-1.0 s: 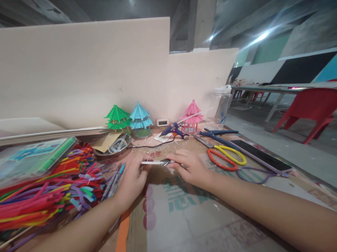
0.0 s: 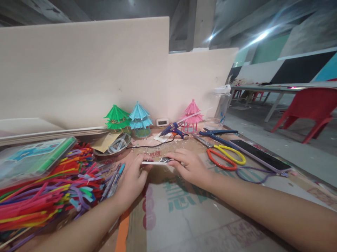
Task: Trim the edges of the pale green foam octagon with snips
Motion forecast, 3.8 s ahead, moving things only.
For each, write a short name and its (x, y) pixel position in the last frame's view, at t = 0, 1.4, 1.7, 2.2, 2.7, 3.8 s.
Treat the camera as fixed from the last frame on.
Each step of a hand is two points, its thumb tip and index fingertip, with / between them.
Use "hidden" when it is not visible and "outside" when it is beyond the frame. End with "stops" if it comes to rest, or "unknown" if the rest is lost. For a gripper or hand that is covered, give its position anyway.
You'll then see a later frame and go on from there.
small metal snips: (168, 160) (166, 164) (166, 164) (166, 164) (169, 160) (172, 151)
right hand: (169, 161)/(163, 158) (167, 167)/(161, 162) (167, 166)/(162, 161) (167, 167)/(162, 162) (169, 161)/(163, 158) (172, 152)/(166, 148)

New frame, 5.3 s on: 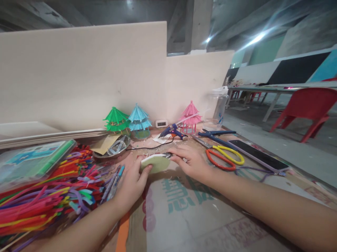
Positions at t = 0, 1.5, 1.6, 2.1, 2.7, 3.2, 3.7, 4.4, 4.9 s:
small metal snips: (170, 155) (170, 156) (169, 157) (169, 159) (169, 157) (167, 161) (167, 162) (176, 146) (174, 155)
right hand: (171, 156)/(166, 153) (171, 158)/(166, 154) (171, 159)/(165, 155) (170, 161)/(164, 158) (170, 159)/(165, 156) (169, 164)/(162, 159) (169, 164)/(163, 159) (174, 148)/(169, 147) (168, 158)/(167, 159)

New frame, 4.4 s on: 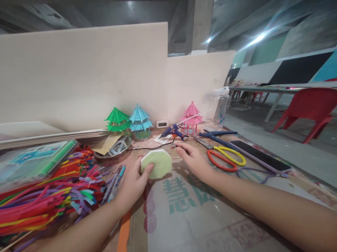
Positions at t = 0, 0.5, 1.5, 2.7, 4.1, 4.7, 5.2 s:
small metal snips: (176, 146) (175, 156) (169, 159) (170, 159) (169, 163) (167, 166) (166, 166)
left hand: (152, 164)/(152, 161) (154, 164)/(153, 161) (147, 165)/(153, 162) (147, 165)/(153, 161) (144, 171)/(155, 164) (147, 171)/(156, 166) (148, 170)/(157, 165)
right hand: (175, 149)/(170, 147) (169, 158)/(168, 159) (171, 161)/(165, 158) (171, 160)/(166, 156) (169, 166)/(164, 161) (167, 170)/(163, 165) (167, 169)/(163, 163)

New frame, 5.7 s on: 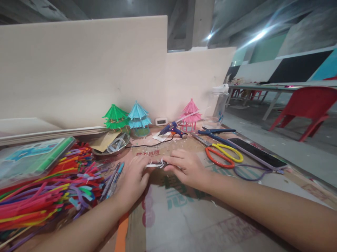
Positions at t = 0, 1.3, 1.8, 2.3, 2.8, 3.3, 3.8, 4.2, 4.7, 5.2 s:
pale green foam octagon: (154, 166) hidden (148, 157) (148, 158) (152, 156) (155, 162) (156, 161) stops
small metal snips: (165, 164) (175, 143) (214, 152) (229, 189) (186, 140) (172, 155) (168, 157) (166, 159) stops
right hand: (165, 167)/(161, 162) (172, 148)/(184, 156) (222, 159)/(230, 173) (242, 198)/(250, 213) (176, 148)/(177, 152) (169, 157)/(164, 155) (171, 158)/(164, 156) stops

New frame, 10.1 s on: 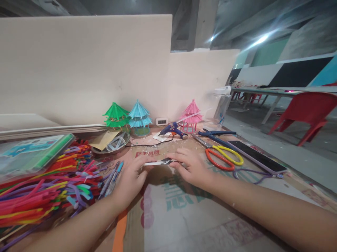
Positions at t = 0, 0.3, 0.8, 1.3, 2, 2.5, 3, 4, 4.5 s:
small metal snips: (167, 162) (165, 163) (165, 164) (165, 165) (171, 150) (173, 152) (168, 156) (168, 156) (167, 160)
left hand: (147, 167)/(156, 161) (150, 168)/(159, 163) (149, 167)/(158, 164) (150, 168)/(159, 163) (152, 165)/(154, 160) (150, 161)/(151, 157) (147, 162)/(150, 162) (147, 162)/(150, 162) (145, 165)/(151, 161)
right hand: (170, 162)/(164, 159) (169, 166)/(163, 160) (169, 165)/(163, 161) (169, 167)/(162, 161) (173, 152)/(167, 149) (173, 154)/(167, 151) (170, 158)/(164, 153) (172, 158)/(166, 154) (170, 162)/(163, 157)

